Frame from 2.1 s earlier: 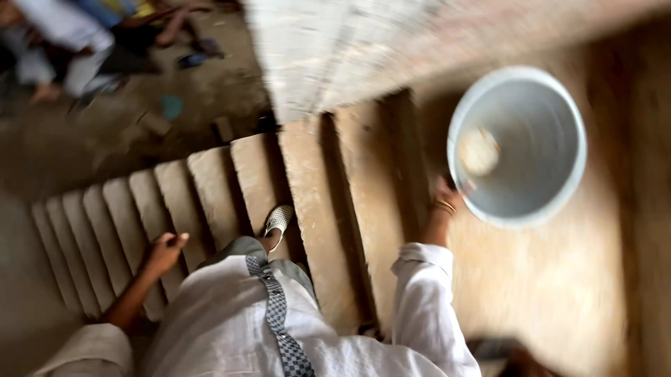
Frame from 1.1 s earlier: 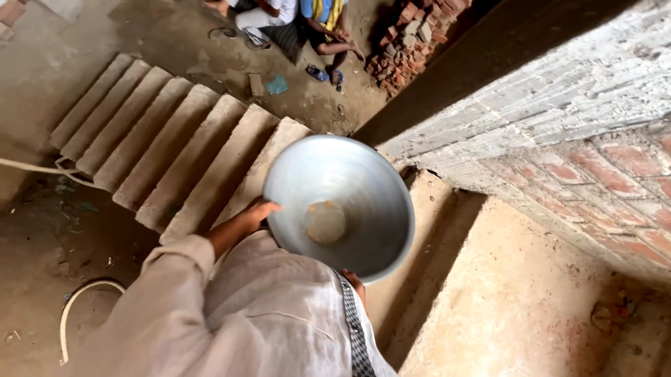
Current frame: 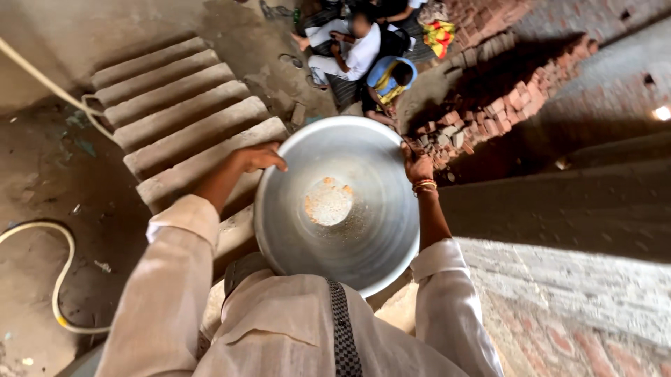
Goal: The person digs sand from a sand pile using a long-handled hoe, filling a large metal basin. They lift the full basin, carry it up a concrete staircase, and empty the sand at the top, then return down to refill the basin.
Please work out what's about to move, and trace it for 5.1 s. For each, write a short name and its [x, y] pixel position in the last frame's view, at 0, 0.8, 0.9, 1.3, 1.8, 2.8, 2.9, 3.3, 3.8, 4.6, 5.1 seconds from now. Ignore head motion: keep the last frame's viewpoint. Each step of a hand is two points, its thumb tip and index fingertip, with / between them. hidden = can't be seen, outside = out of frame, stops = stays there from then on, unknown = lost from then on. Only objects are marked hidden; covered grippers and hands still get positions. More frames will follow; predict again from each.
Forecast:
large metal basin: [338, 204] [295, 158] [287, 152] [237, 144] [195, 132] [173, 75] [168, 72] [147, 67] [128, 40] [132, 1] outside
left hand: [286, 170]/[286, 155] [234, 132]/[218, 126] [226, 128]/[212, 122] [187, 136]/[172, 135] [149, 143]/[137, 151] [128, 66]/[115, 66] [125, 66]/[114, 68] [103, 72]/[92, 82] [88, 47]/[77, 53] outside outside
right hand: [404, 145]/[407, 143] [334, 80]/[337, 73] [325, 72]/[327, 66] [265, 64]/[264, 54] [206, 61]/[201, 42] [209, 24]/[212, 7] [200, 19]/[201, 1] [159, 6]/outside outside outside outside

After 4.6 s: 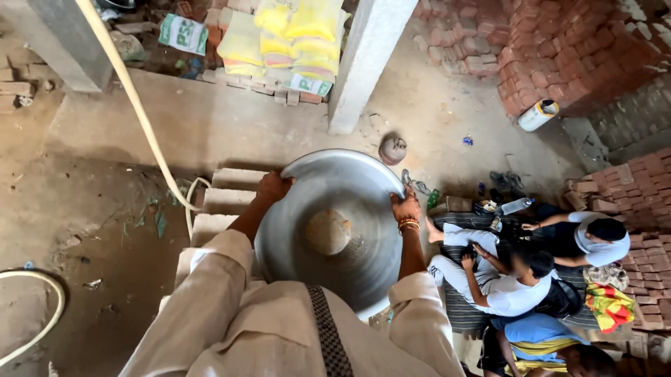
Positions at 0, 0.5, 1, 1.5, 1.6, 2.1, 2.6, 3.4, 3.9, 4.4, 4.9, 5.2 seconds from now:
large metal basin: [329, 230] [322, 201] [314, 163] [315, 149] [318, 149] [328, 136] [325, 133] [299, 112] [302, 109] [299, 101] [263, 81] [223, 71]
left hand: [294, 178]/[282, 170] [280, 159]/[268, 155] [267, 143]/[255, 144] [276, 128]/[265, 127] [280, 124]/[270, 124] [302, 103]/[293, 100] [290, 111]/[284, 110] [264, 106]/[257, 108] [269, 96]/[262, 94] [270, 83]/[263, 80] [231, 76]/[226, 79] [190, 76]/[185, 81]
right hand: [391, 192]/[406, 182] [374, 157]/[387, 145] [343, 111]/[351, 97] [345, 108]/[353, 95] [348, 108]/[356, 97] [365, 111]/[374, 104] [357, 103]/[365, 99] [317, 77]/[321, 70] [323, 81]/[328, 74] [323, 74]/[329, 68] [275, 48]/[279, 40] [222, 34]/[221, 24]

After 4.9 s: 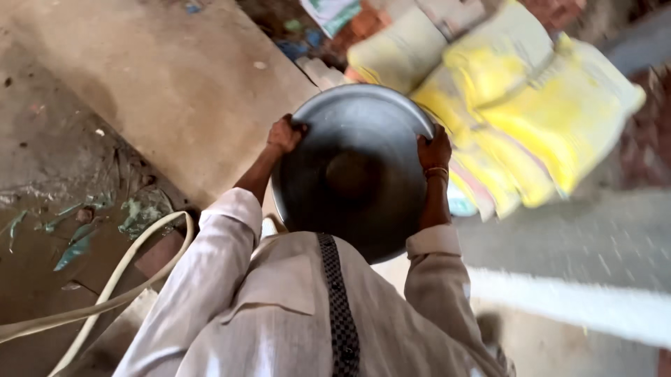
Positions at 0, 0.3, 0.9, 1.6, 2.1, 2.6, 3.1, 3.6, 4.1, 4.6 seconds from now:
large metal basin: [353, 173] [309, 114] [221, 65] outside outside outside outside outside outside outside
left hand: [306, 128]/[295, 125] [238, 81]/[225, 80] [138, 32]/[122, 37] outside outside outside outside outside outside outside
right hand: [418, 136]/[435, 127] [347, 48]/[360, 29] outside outside outside outside outside outside outside outside

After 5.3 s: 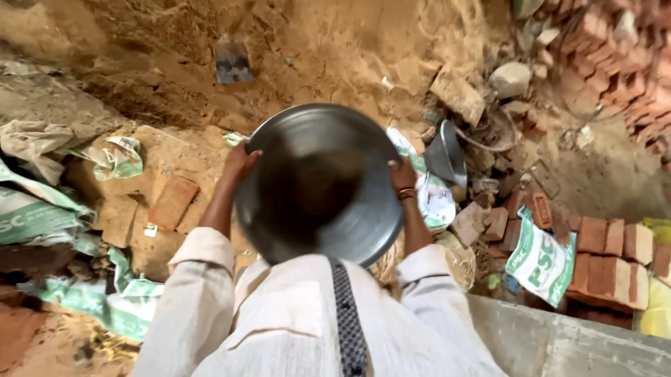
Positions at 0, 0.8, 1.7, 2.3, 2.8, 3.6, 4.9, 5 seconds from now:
large metal basin: [319, 185] [359, 147] [345, 80] stops
long-handled hoe: [232, 58] [232, 58] [232, 58] [232, 58] [245, 57] [276, 68] outside outside
left hand: [260, 152]/[251, 148] [326, 117]/[325, 119] [276, 84]/[269, 90] [261, 49]/[264, 63] [221, 97]/[220, 110] [229, 75]/[229, 81] outside outside
right hand: [390, 161]/[400, 155] [404, 168]/[406, 180] [374, 125]/[384, 125] [293, 12]/[293, 21] [257, 32]/[259, 34] [296, 41]/[298, 40] outside outside

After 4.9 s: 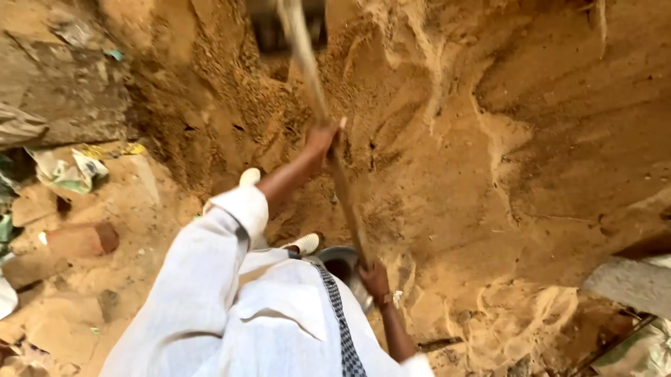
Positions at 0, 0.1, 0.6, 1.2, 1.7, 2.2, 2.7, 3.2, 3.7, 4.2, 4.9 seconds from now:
long-handled hoe: [323, 115] [333, 100] [274, 78] [303, 153] [308, 153] [336, 312] [376, 235] [354, 138] [296, 194] [314, 182] [343, 319]
left hand: [342, 118]/[338, 129] [344, 70]/[340, 82] [307, 162]/[301, 165] [317, 213]/[315, 223] [330, 181]/[330, 190] [335, 288]/[332, 293] [383, 226]/[376, 230] [342, 198]/[335, 195] [298, 262]/[290, 271] [329, 218]/[329, 225] [344, 303]/[341, 309]
right hand: [353, 264]/[360, 263] [348, 228]/[352, 226] [287, 179]/[292, 177] [305, 224]/[304, 222] [318, 212]/[320, 221] outside [324, 375]/[339, 367] [317, 212]/[329, 206] [279, 271]/[279, 269] [315, 237]/[314, 244] outside

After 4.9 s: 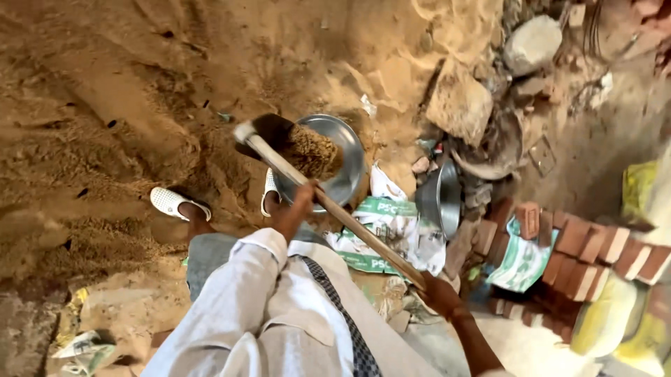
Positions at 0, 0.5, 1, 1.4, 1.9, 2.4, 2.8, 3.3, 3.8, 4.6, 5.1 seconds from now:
long-handled hoe: [317, 195] [108, 177] [130, 213] [149, 226] [121, 241] [319, 226] [254, 150] [150, 154] [159, 193] [204, 208] [237, 284]
left hand: [315, 177]/[318, 182] [141, 140]/[153, 144] [212, 207]/[223, 208] [258, 217]/[269, 218] [210, 194]/[218, 194] [324, 203]/[328, 204] [270, 145]/[273, 151] [246, 189]/[252, 195] [245, 206]/[253, 209] [235, 210]/[229, 220] [259, 269]/[271, 247]
right hand: [414, 286]/[418, 273] [251, 220]/[252, 203] [252, 213]/[251, 209] [251, 238]/[251, 241] [229, 232]/[240, 233] [433, 304]/[432, 285] [352, 254]/[354, 236] [235, 214]/[236, 214] [234, 235]/[243, 235] [375, 181]/[376, 181] [308, 285]/[291, 262]

